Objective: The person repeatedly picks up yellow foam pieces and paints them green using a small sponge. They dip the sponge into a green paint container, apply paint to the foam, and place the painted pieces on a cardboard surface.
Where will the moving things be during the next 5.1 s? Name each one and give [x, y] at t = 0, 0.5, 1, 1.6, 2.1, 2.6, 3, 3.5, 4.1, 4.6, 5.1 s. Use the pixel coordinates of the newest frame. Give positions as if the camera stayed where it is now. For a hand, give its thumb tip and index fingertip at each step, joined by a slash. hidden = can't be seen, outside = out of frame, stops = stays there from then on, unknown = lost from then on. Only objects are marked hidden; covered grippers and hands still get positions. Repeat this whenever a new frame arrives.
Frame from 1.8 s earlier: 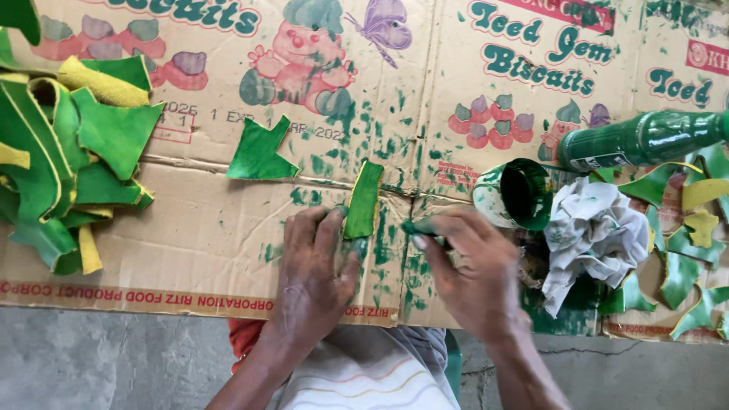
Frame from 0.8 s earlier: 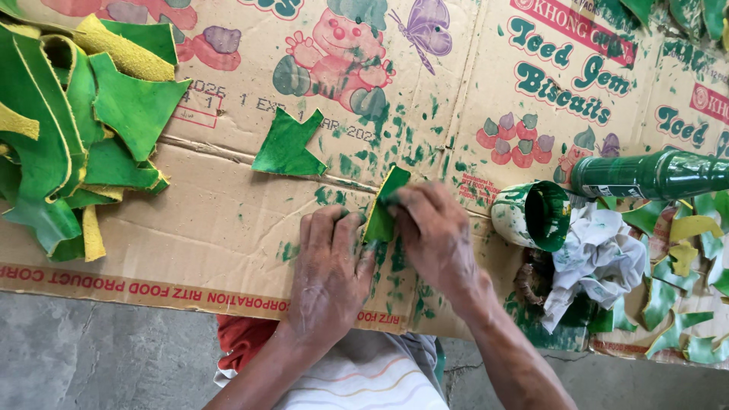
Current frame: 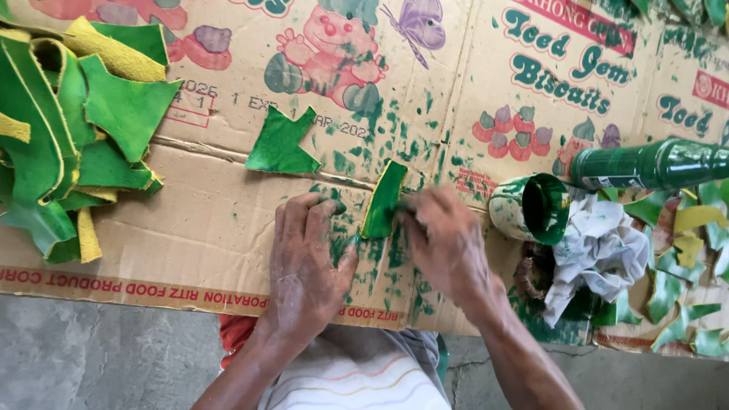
small paint-soaked green sponge: [402, 205] [412, 178] [399, 228] [365, 264] [389, 178] [377, 299] [406, 261] [411, 196] [393, 198] [385, 198] [399, 187]
narrow green foam strip: [384, 200] [384, 200] [384, 200] [384, 200] [384, 200] [381, 197] [413, 181] [437, 1] outside outside hidden
left hand: [349, 253]/[334, 205] [348, 253]/[330, 206] [339, 249]/[322, 205] [328, 245]/[321, 204] [344, 255]/[337, 225] [375, 234]/[339, 180] [393, 232]/[383, 146] [398, 19]/outside outside outside outside
right hand: [402, 221]/[404, 211] [416, 189]/[416, 179] [400, 238]/[398, 225] [373, 277]/[369, 262] [390, 187]/[390, 175] [387, 311]/[389, 296] [415, 270]/[425, 258] [416, 207]/[429, 196] [397, 204]/[409, 195] [391, 203]/[403, 193] [403, 199]/[413, 186]

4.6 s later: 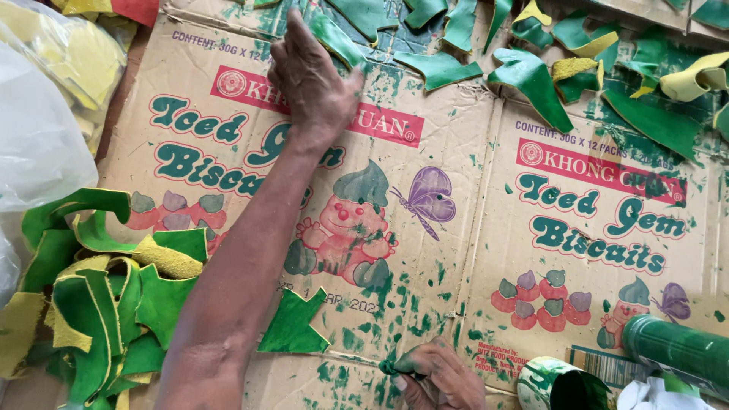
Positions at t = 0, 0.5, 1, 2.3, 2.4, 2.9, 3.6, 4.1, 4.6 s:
small paint-soaked green sponge: [390, 367] [390, 366] outside hidden hidden outside [392, 341] [369, 395] [379, 405]
notched arrow-shaped green foam piece: [294, 325] [294, 325] [299, 323] [401, 387] [401, 392] [396, 395] [378, 385] [371, 373] [381, 380]
left hand: [359, 68]/[290, 5] [347, 165]/[334, 127] [285, 334]/[270, 286] outside/[388, 359] outside/[388, 358] outside/[360, 359] outside/[349, 367] outside/[337, 357] [352, 403]/[351, 365]
right hand: [397, 372]/[408, 361] [396, 378]/[404, 366] outside [579, 398]/[565, 386] [578, 398]/[564, 390] outside [398, 349]/[400, 342] [381, 393]/[370, 380] outside/[380, 400]

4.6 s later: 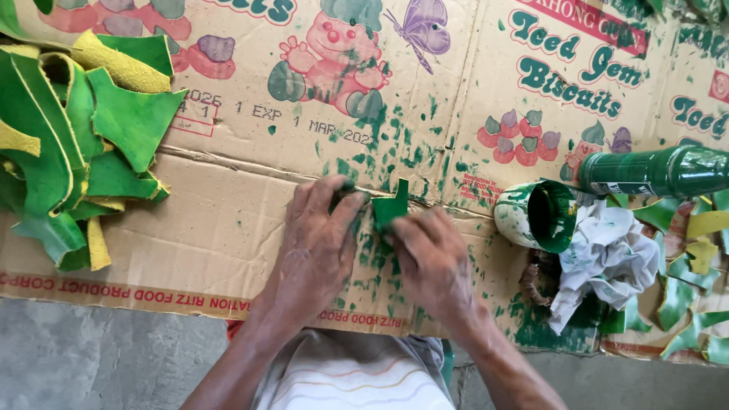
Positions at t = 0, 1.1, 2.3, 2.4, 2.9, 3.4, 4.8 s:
small paint-soaked green sponge: [387, 231] [457, 207] [413, 172] [432, 172] [422, 201] [399, 159] [365, 216]
notched arrow-shaped green foam piece: [390, 210] [398, 234] [391, 242] [386, 235] [383, 145] outside hidden
left hand: [358, 233]/[360, 195] [350, 233]/[360, 208] [345, 232]/[346, 201] [373, 261]/[352, 195] [381, 194]/[366, 100] [360, 8]/outside [276, 52]/outside
right hand: [393, 239]/[391, 225] [453, 218]/[463, 211] [412, 183]/[415, 172] [441, 182]/[446, 169] [427, 211]/[438, 198] [403, 170]/[410, 158] [377, 219]/[383, 206]

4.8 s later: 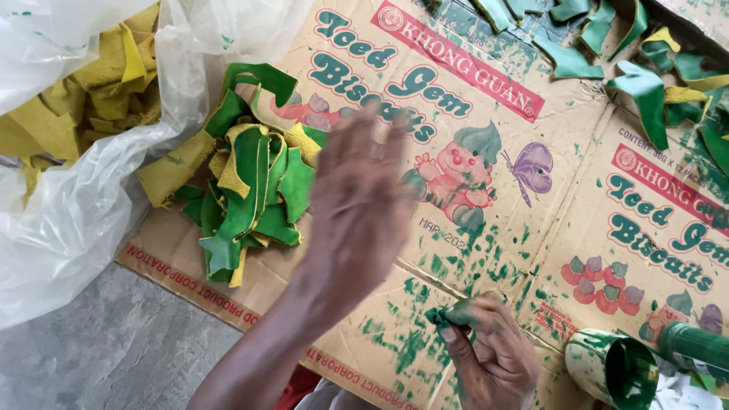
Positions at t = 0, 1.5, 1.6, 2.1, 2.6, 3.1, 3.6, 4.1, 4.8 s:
small paint-soaked green sponge: [436, 317] [417, 341] [414, 338] [412, 334] [500, 360] [515, 396] [564, 390] [608, 384] [523, 398]
small triangular green foam piece: hidden hidden hidden hidden [451, 322] [477, 331] [484, 344] [481, 348] [476, 343]
bunch of green and yellow foam scraps: [245, 177] [264, 169] [272, 178] [301, 194] [264, 214] stops
left hand: [415, 183]/[398, 108] [249, 178]/[227, 169] [247, 167]/[223, 158] [301, 222]/[269, 215] [419, 307]/[435, 270] [442, 325]/[464, 306] [451, 330]/[464, 307] [442, 364]/[471, 323] [441, 323]/[461, 307]
right hand: [445, 323]/[455, 313] [427, 348]/[435, 337] [421, 347]/[431, 337] [417, 338]/[432, 326] [504, 369]/[518, 364] [525, 404]/[542, 398] [615, 387]/[612, 374] [618, 390]/[611, 378] [518, 406]/[529, 400]

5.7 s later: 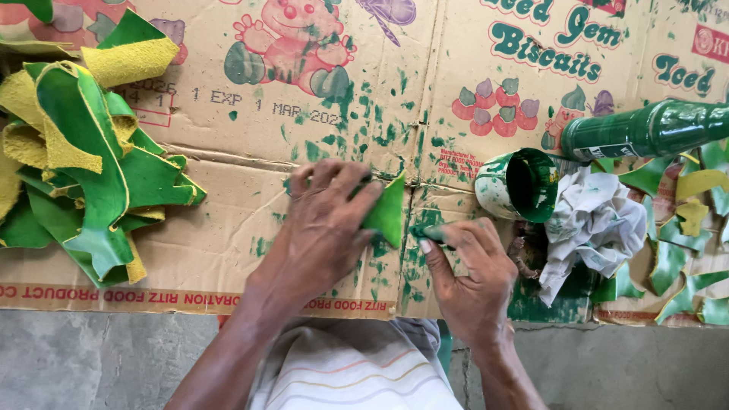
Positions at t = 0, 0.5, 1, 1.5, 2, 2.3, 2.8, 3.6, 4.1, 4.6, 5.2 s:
small paint-soaked green sponge: [420, 231] [403, 196] [396, 182] [355, 202] [393, 207] [379, 228] [417, 186] [393, 191] [389, 190] [361, 208] [386, 267]
small triangular green foam piece: [387, 211] [381, 215] [380, 216] [361, 222] [388, 239] [391, 231] [381, 218] [376, 222] [375, 222] [365, 225] [375, 218]
left hand: [373, 241]/[381, 184] [344, 214]/[356, 190] [342, 214]/[345, 184] [327, 206]/[335, 175] [337, 218]/[348, 188] [354, 241]/[366, 212] [337, 210]/[357, 186] [338, 214]/[356, 187] [343, 213]/[353, 185] [339, 211]/[352, 187] [359, 252]/[373, 165]
right hand: [422, 243]/[430, 230] [408, 205]/[411, 193] [401, 202]/[404, 191] [374, 214]/[368, 198] [395, 214]/[396, 203] [400, 237]/[391, 226] [423, 196]/[427, 182] [400, 200]/[402, 188] [396, 203]/[399, 187] [376, 227]/[365, 211] [394, 275]/[397, 261]

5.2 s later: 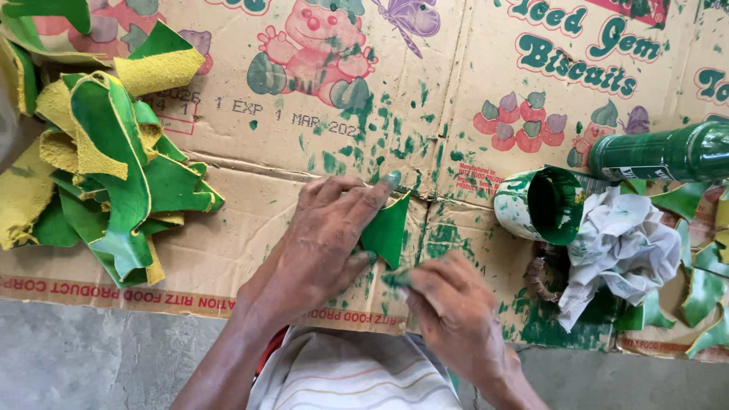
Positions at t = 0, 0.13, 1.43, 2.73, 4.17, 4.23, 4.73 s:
small paint-soaked green sponge: [395, 280] [406, 248] [390, 242] [422, 291] [412, 145] [410, 147] [403, 138]
small triangular green foam piece: [387, 229] [389, 230] [385, 225] [385, 227] outside outside outside
left hand: [369, 263]/[387, 177] [367, 267]/[377, 170] [334, 234]/[368, 183] [303, 192]/[313, 169] outside outside outside
right hand: [403, 288]/[407, 275] [413, 259]/[415, 246] [396, 254]/[397, 237] [437, 290]/[421, 285] [417, 152]/[414, 144] [413, 151]/[411, 143] [407, 142]/[405, 134]

